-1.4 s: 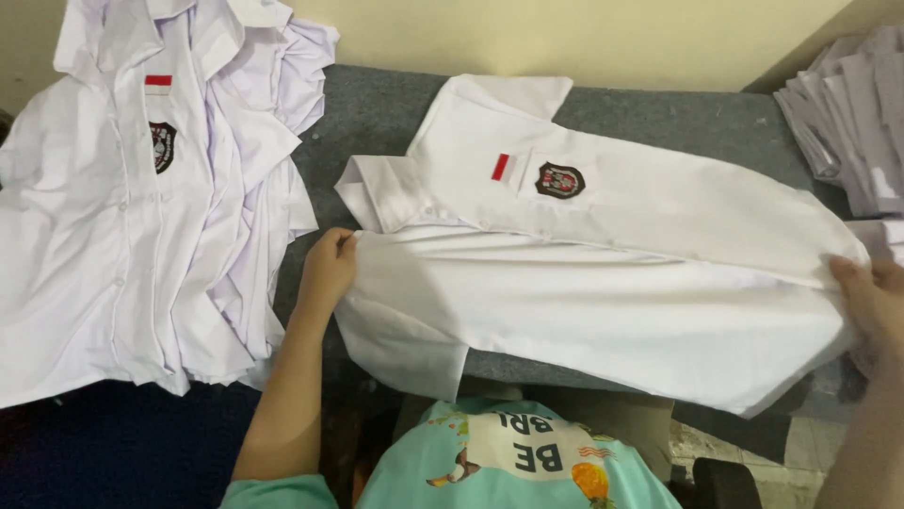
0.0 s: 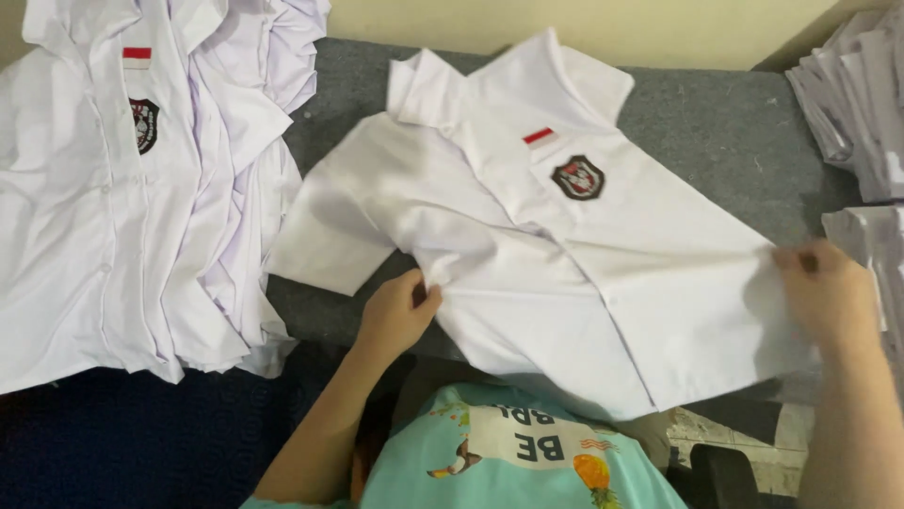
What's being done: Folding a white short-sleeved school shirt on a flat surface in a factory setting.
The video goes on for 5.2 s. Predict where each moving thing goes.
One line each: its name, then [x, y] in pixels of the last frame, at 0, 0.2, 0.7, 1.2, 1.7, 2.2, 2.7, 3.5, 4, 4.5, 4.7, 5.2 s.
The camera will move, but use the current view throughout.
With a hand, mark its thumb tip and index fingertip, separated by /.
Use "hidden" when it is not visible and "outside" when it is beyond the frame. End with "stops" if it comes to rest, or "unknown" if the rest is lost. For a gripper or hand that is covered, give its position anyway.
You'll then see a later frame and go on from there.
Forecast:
white short-sleeved school shirt: [551, 247] [521, 273] [491, 270] [550, 272] [559, 277] [552, 281] [552, 274] [545, 234] [542, 241] [539, 250] [540, 248] [539, 256]
left hand: [437, 289]/[419, 308] [386, 329]/[364, 345] [375, 273]/[359, 249] [407, 255]/[393, 208] [350, 197]/[304, 158] [359, 197]/[320, 155] [466, 130]/[443, 135] [457, 263]/[445, 220] [405, 294]/[382, 256] [395, 308]/[378, 329] [392, 321]/[380, 336] [394, 348]/[370, 373]
right hand: [784, 255]/[793, 262] [745, 381]/[751, 401] [630, 231]/[643, 230] [719, 257]/[729, 221] [782, 242]/[810, 232] [822, 265]/[836, 260] [678, 158]/[693, 168] [633, 248]/[648, 201] [694, 316]/[711, 297] [702, 357]/[717, 342] [706, 367]/[721, 347] [704, 391]/[708, 378]

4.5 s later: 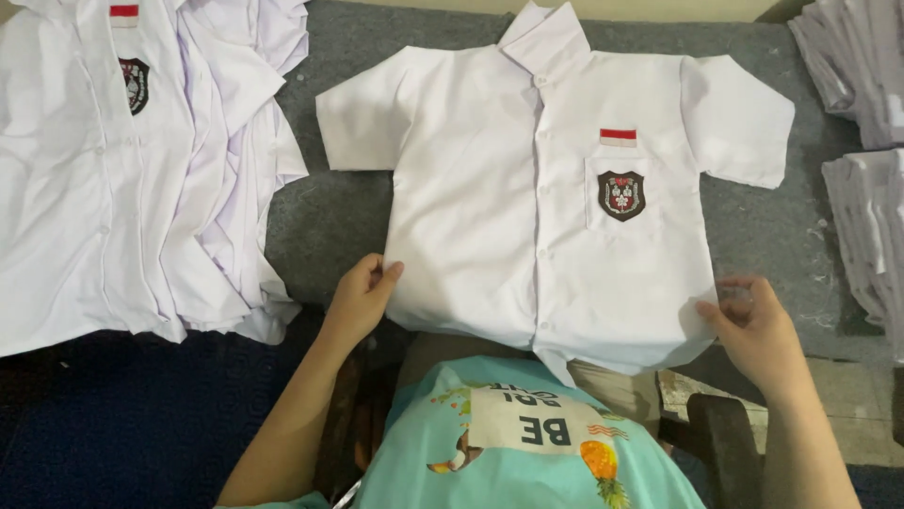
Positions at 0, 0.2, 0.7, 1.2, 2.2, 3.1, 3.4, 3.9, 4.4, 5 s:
white short-sleeved school shirt: [541, 205] [542, 203] [541, 211] [541, 207] [539, 194] [542, 188] stops
left hand: [399, 265]/[383, 286] [397, 278]/[385, 294] [399, 303]/[376, 328] [346, 132]/[315, 130] [325, 109]/[305, 113] [334, 116]/[330, 128] [325, 122]/[318, 146] [330, 145]/[319, 132] [324, 135]/[314, 146] [334, 125]/[336, 125]
right hand: [704, 305]/[720, 291] [708, 314]/[723, 296] [706, 338]/[711, 327] [570, 213]/[566, 199] [407, 102]/[404, 89] [394, 111]/[399, 83] [404, 99]/[411, 94] [394, 142]/[401, 138] [396, 135]/[394, 127] [397, 135]/[394, 127]

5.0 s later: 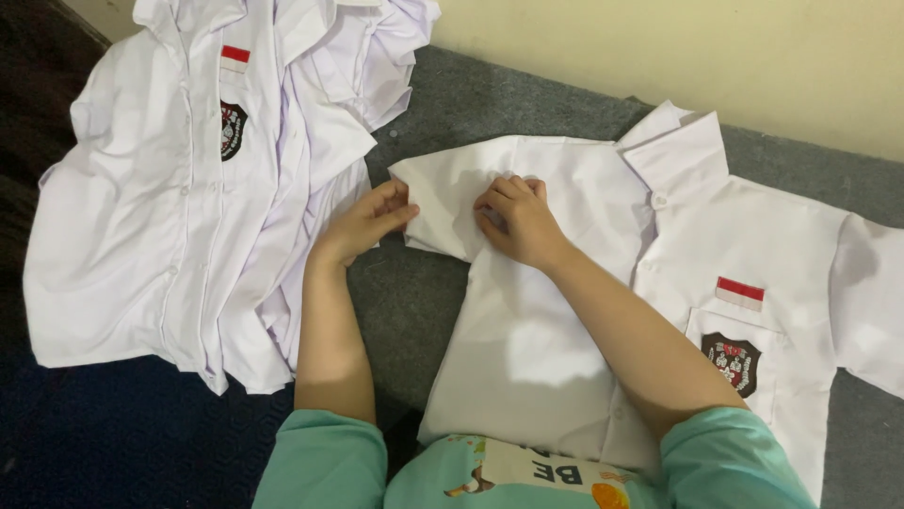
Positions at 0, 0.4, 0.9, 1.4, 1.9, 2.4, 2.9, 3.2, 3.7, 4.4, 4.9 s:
white short-sleeved school shirt: [634, 314] [635, 313] [635, 313] [632, 314] [629, 313] [629, 314] [625, 315] [625, 315] [625, 315] [582, 300] [578, 304]
left hand: [418, 205]/[420, 200] [426, 263]/[431, 231] [429, 257]/[428, 229] [420, 198]/[409, 190] [429, 243]/[387, 170] [424, 259]/[387, 173] [387, 184]/[372, 187] [498, 218]/[489, 177] [479, 198]/[459, 164] [839, 285]/[828, 228] [867, 270]/[854, 225]
right hand: [482, 219]/[480, 211] [483, 220]/[480, 211] [482, 223]/[478, 208] [475, 247]/[473, 208] [465, 257]/[467, 196] [462, 256]/[467, 193] [487, 203]/[496, 170] [490, 200]/[495, 164] [518, 188]/[516, 169] outside outside

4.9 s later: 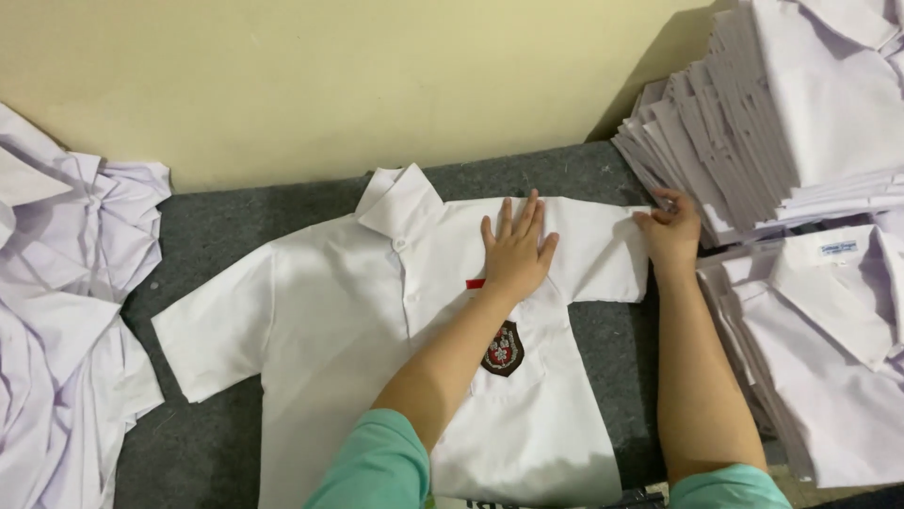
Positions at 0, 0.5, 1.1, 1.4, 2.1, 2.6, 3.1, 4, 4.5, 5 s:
white short-sleeved school shirt: [417, 353] [418, 353] [421, 354] [429, 362] [429, 362] [429, 362] [429, 362] [425, 369] [429, 361] [439, 358]
left hand: [556, 234]/[540, 206] [559, 236]/[542, 210] [576, 246]/[550, 213] [555, 258]/[535, 219] [267, 300]/[248, 278] [304, 290]/[276, 267] [252, 303]/[233, 278] [202, 339]/[174, 323] [225, 384]/[208, 392] [417, 284]/[405, 283]
right hand: [638, 213]/[656, 194] [626, 231]/[652, 212] [642, 305]/[666, 249] [571, 254]/[589, 224] [591, 237]/[606, 218] [539, 239]/[564, 205] [565, 235]/[577, 210] [607, 230]/[629, 210] [482, 275]/[493, 233] [435, 264]/[425, 244]

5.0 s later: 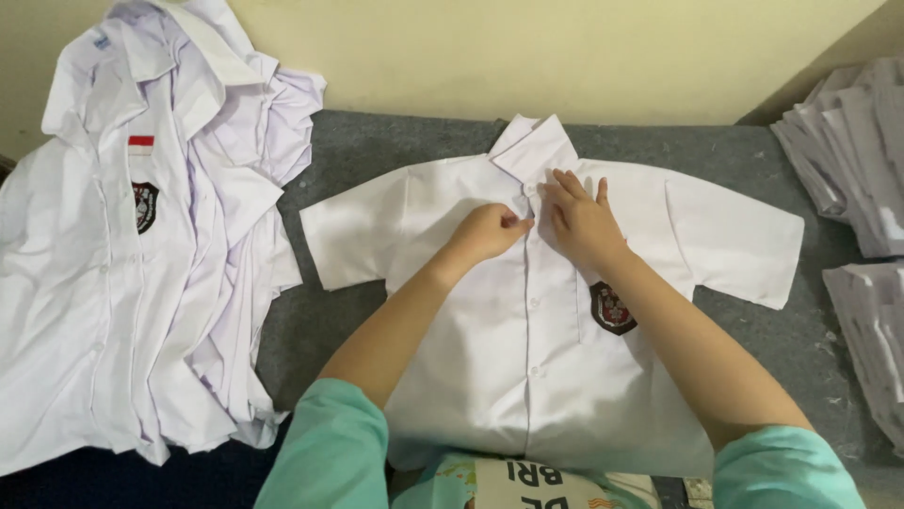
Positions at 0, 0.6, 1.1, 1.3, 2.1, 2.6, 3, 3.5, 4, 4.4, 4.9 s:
left hand: [532, 226]/[516, 226] [533, 195]/[523, 194] [532, 198]/[519, 184] [524, 191]/[509, 164] [530, 190]/[553, 177] [512, 161]/[501, 143] [513, 171]/[510, 161] [513, 162]/[510, 159] [501, 155]/[496, 160] [495, 161]/[493, 169] [533, 177]/[502, 134]
right hand: [554, 210]/[544, 191] [550, 180]/[546, 170] [540, 194]/[540, 186] [534, 194]/[535, 180] [560, 173]/[569, 170] [554, 185]/[554, 165] [554, 190]/[566, 141] [558, 180]/[553, 179] [544, 190]/[556, 179] [528, 203]/[528, 208] [522, 198]/[525, 189]

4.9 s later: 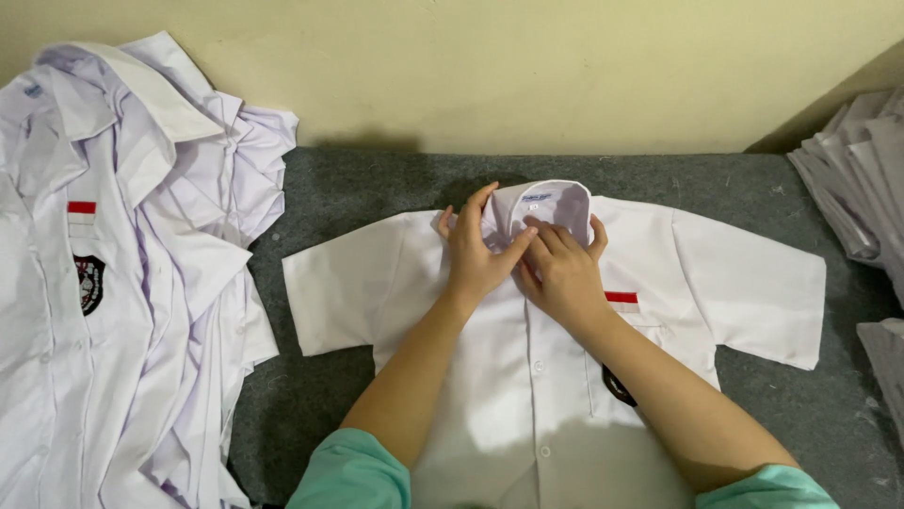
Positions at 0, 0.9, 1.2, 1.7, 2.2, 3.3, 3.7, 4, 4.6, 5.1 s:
left hand: [533, 232]/[496, 186] [531, 237]/[520, 236] [526, 233]/[516, 222] [517, 233]/[511, 218] [525, 240]/[520, 221] [507, 227]/[506, 225] [509, 217]/[502, 219] [506, 207]/[505, 217] [514, 209]/[515, 207] [506, 216]/[512, 214]
right hand: [521, 254]/[525, 244] [557, 228]/[561, 237] [554, 223]/[563, 234] [561, 226]/[565, 220] [542, 232]/[548, 239] [565, 215]/[567, 222] [516, 270]/[525, 255] [521, 263]/[522, 264] [533, 240]/[539, 242] [563, 222]/[563, 215]

